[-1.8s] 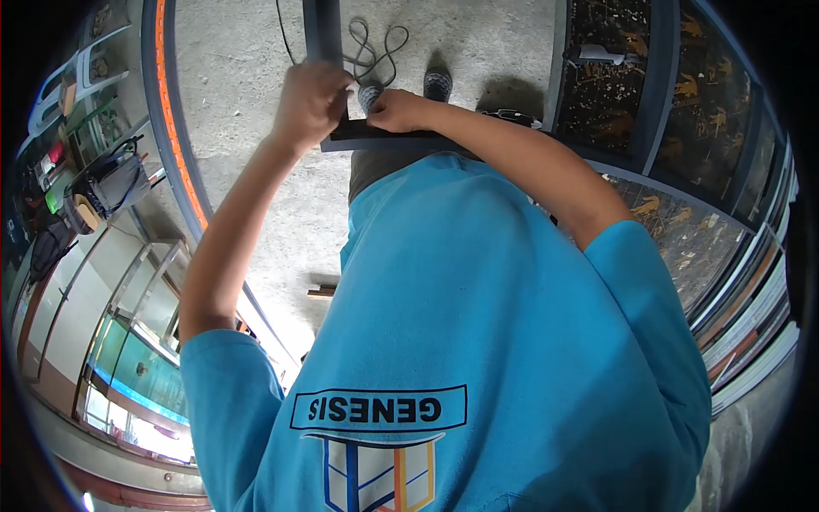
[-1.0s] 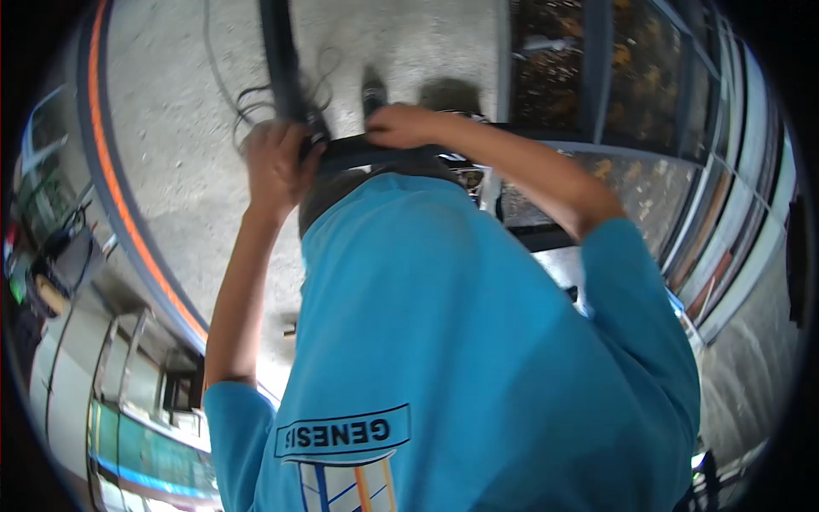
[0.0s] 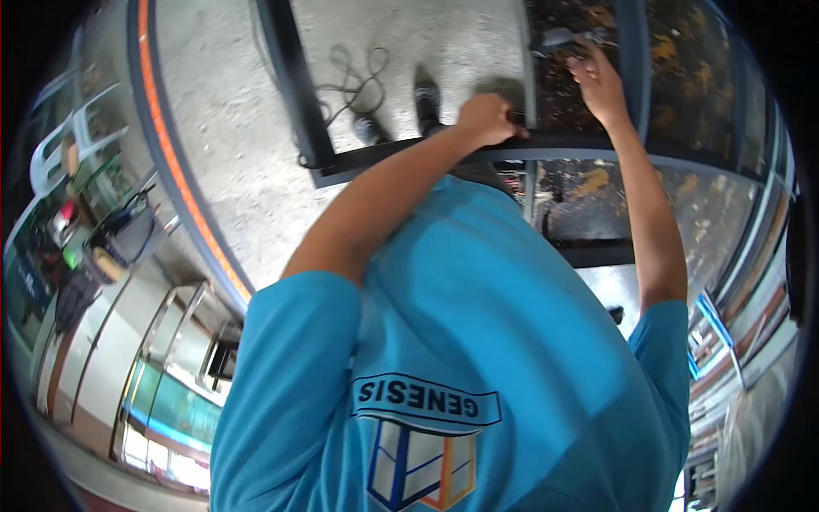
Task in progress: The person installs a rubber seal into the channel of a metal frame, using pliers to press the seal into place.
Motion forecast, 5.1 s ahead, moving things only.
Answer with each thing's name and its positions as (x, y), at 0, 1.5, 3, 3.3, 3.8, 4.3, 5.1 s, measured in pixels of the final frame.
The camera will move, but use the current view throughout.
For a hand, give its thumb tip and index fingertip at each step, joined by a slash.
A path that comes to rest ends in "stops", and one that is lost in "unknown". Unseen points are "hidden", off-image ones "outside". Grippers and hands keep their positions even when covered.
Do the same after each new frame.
utility knife: (563, 38) (384, 254) (327, 186) (324, 193) stops
long black rubber seal: (348, 90) (234, 98) (367, 102) (369, 106) (370, 109) (362, 108) (361, 104)
left hand: (525, 139)/(502, 125) (224, 96)/(226, 72) (330, 153)/(337, 141) (332, 154)/(339, 146) stops
right hand: (568, 62)/(572, 40) (392, 263)/(398, 238) (298, 230)/(323, 201) (294, 229)/(317, 204) (290, 235)/(316, 209) stops

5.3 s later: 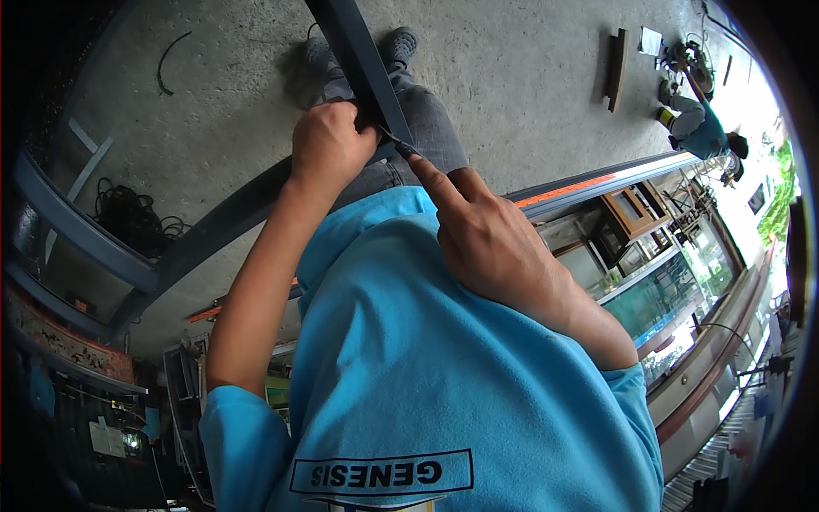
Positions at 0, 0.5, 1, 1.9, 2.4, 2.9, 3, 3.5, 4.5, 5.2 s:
utility knife: (406, 150) (408, 153) (404, 148) (403, 150) (404, 152) (400, 151) (399, 151) (400, 150) (354, 150) (385, 149)
long black rubber seal: (321, 77) (317, 62) (320, 65) (324, 68) (324, 65) (317, 63) (317, 64) (313, 62) (271, 94) (288, 84)
left hand: (367, 123)/(349, 130) (360, 110)/(338, 111) (349, 113)/(357, 104) (346, 118)/(356, 108) (349, 117)/(356, 107) (352, 115)/(359, 102) (351, 115)/(358, 102) (351, 114)/(356, 102) (379, 139)/(354, 131) (355, 131)/(339, 125)
right hand: (455, 219)/(429, 163) (460, 222)/(433, 167) (451, 209)/(420, 157) (442, 205)/(408, 157) (436, 204)/(404, 156) (435, 207)/(405, 154) (436, 208)/(405, 154) (428, 201)/(400, 149) (412, 187)/(366, 139) (429, 210)/(403, 155)

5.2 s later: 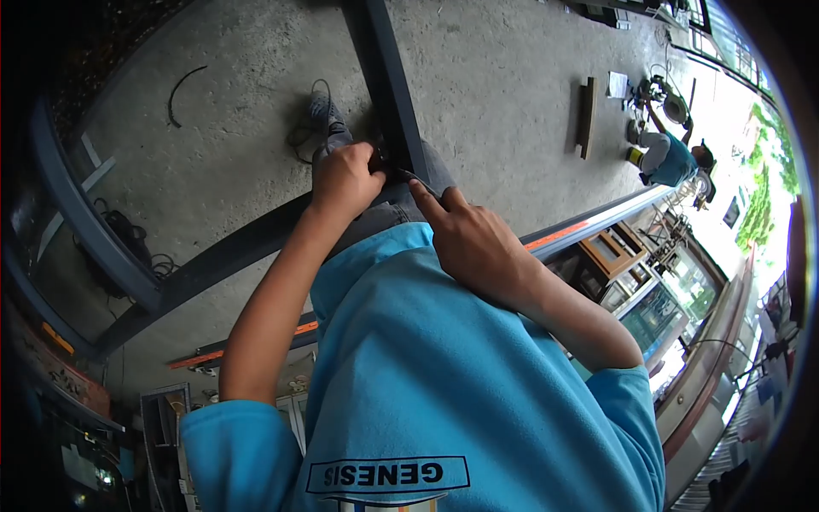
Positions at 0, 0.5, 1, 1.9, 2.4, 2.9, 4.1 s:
utility knife: (415, 179) (421, 180) (426, 181) (525, 137) hidden hidden hidden
long black rubber seal: (326, 122) (341, 116) (347, 119) (340, 117) (355, 114) hidden (312, 137)
right hand: (450, 230)/(428, 185) (453, 229)/(431, 184) (456, 226)/(431, 182) (546, 187)/(534, 139) outside unknown

